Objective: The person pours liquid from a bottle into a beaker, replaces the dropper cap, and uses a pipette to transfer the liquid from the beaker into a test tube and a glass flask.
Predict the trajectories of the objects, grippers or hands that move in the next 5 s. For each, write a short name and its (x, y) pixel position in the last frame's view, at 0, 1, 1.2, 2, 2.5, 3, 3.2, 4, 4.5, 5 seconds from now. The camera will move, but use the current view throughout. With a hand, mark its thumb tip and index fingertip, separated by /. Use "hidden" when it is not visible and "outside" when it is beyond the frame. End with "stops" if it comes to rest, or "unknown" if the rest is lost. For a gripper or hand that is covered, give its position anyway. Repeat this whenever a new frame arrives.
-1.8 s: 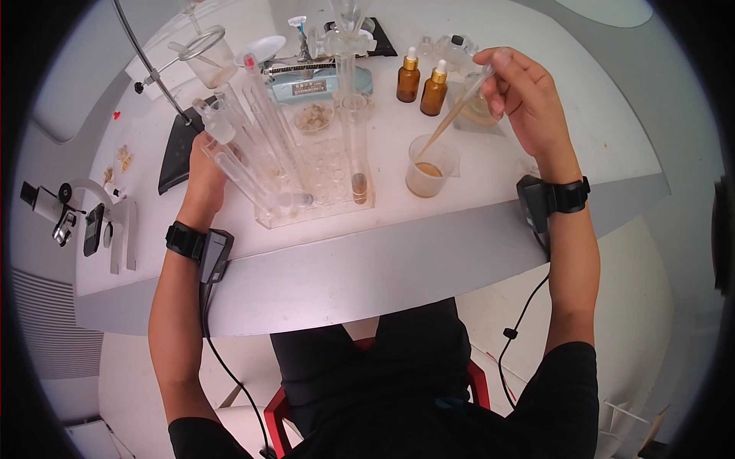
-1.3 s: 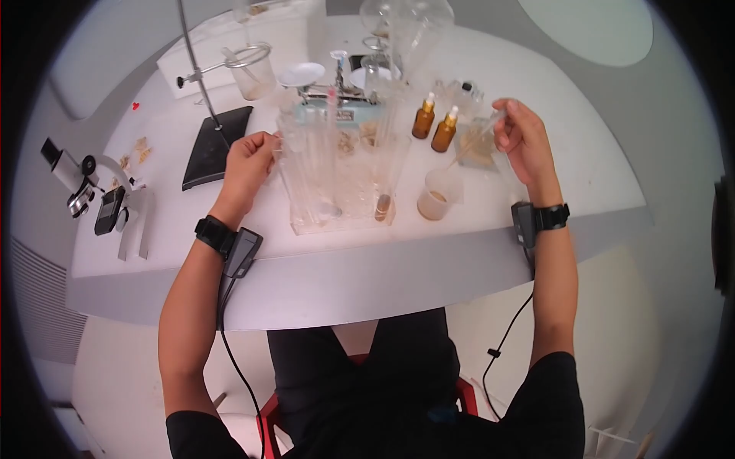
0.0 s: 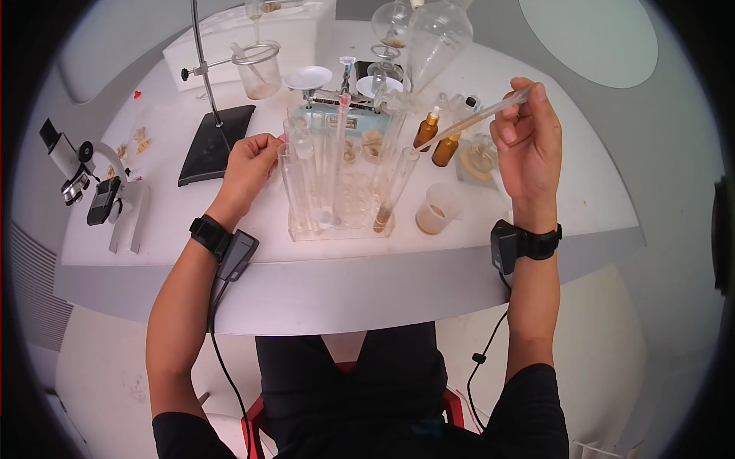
clear plastic pipette: (473, 118) (474, 119) (474, 119) (475, 119) (475, 119) hidden hidden hidden (482, 116) (479, 181)

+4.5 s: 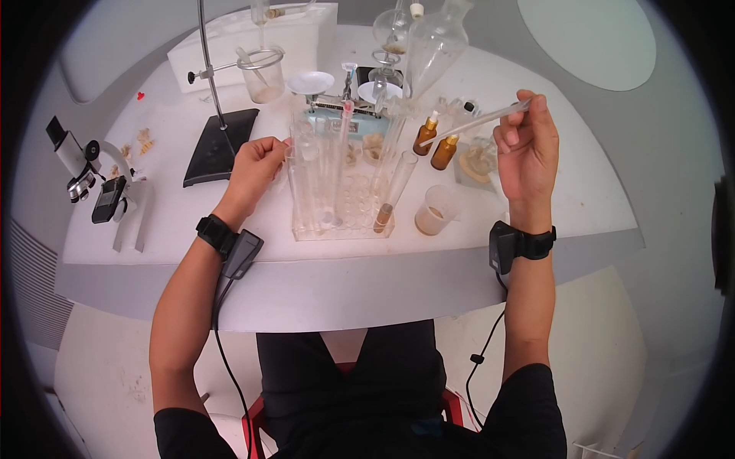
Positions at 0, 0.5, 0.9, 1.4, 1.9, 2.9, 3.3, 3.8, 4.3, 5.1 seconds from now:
clear plastic pipette: (478, 122) (475, 184) (464, 196) (459, 193) (475, 192) (457, 185) (461, 180) (461, 176) (466, 182) (461, 184)
left hand: (290, 145)/(284, 165) (288, 141)/(283, 164) (286, 140)/(282, 163) (287, 141)/(282, 164) (288, 142)/(283, 164) (283, 149)/(287, 149) (277, 154)/(282, 152) (280, 148)/(288, 143) (275, 113)/(276, 132) (484, 39)/outside
right hand: (546, 104)/(518, 93) (516, 159)/(500, 161) (493, 190)/(489, 178) (505, 190)/(502, 195) (522, 186)/(547, 160) (470, 172)/(460, 175) (469, 172)/(458, 165) (470, 172)/(460, 160) (475, 171)/(464, 161) (477, 170)/(465, 171)

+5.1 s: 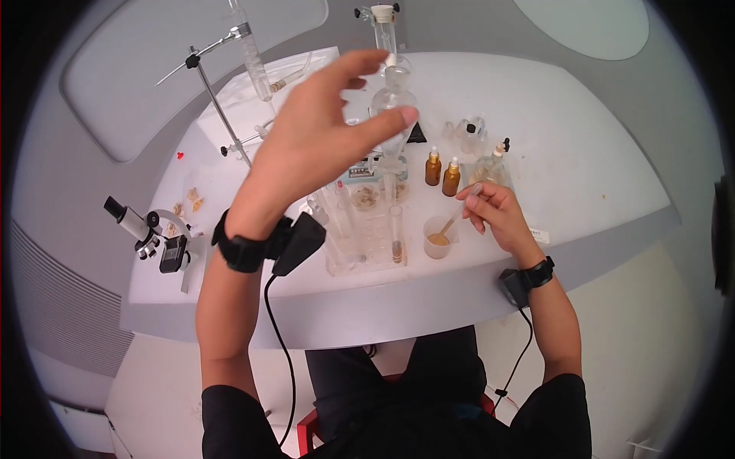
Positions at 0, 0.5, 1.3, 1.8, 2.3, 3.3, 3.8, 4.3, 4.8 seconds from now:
clear plastic pipette: (457, 213) (467, 207) (524, 96) (450, 13) stops
left hand: (407, 109)/(380, 56) (404, 124)/(377, 90) (408, 131)/(378, 93) stops
right hand: (469, 199)/(460, 201) (488, 184)/(478, 189) (565, 87)/(539, 82) outside unknown

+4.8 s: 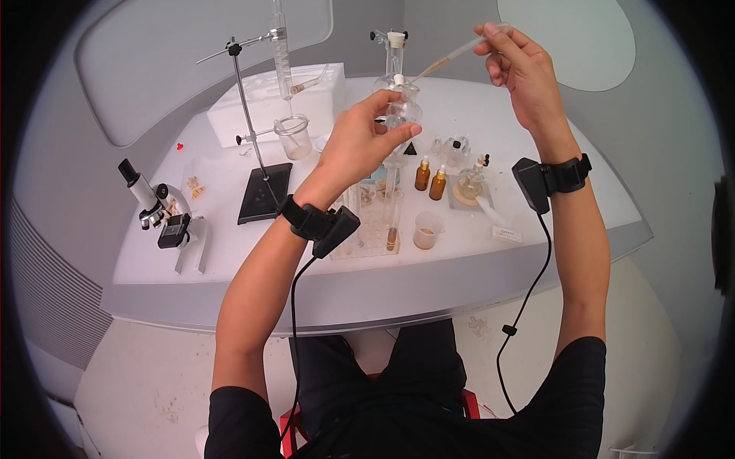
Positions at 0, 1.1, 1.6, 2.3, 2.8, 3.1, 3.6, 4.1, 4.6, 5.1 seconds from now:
clear plastic pipette: (461, 50) (459, 50) hidden hidden (460, 48) (461, 48) (463, 48) (462, 162) (439, 203) (434, 207)

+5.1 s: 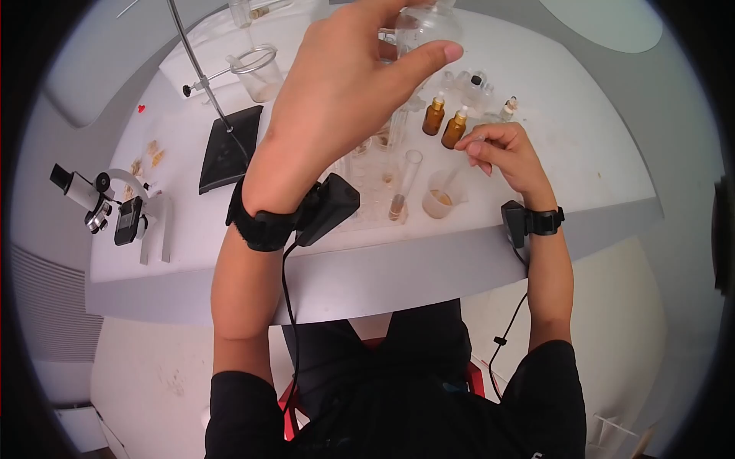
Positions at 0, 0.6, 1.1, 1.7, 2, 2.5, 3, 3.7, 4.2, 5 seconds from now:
clear plastic pipette: (456, 171) (460, 165) (458, 164) (458, 164) (480, 151) (502, 129) outside outside hidden hidden
left hand: (464, 43)/(425, 7) (474, 50)/(434, 14) (479, 53)/(436, 17) (454, 51)/(414, 22) (474, 58)/(423, 10) (457, 53)/(420, 6) (438, 47)/(404, 5) (433, 51)/(398, 9) stops
right hand: (469, 147)/(460, 148) (468, 145)/(460, 145) (470, 148)/(460, 144) (470, 148)/(460, 144) (501, 121)/(486, 126) (542, 100)/(522, 100) unknown

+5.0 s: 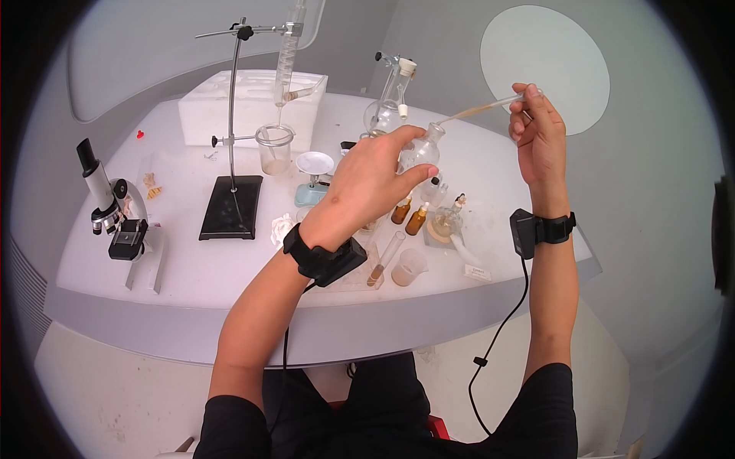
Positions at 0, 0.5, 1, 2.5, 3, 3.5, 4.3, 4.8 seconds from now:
clear plastic pipette: hidden hidden (487, 107) hidden (487, 104) (492, 101) (437, 235) (424, 239)

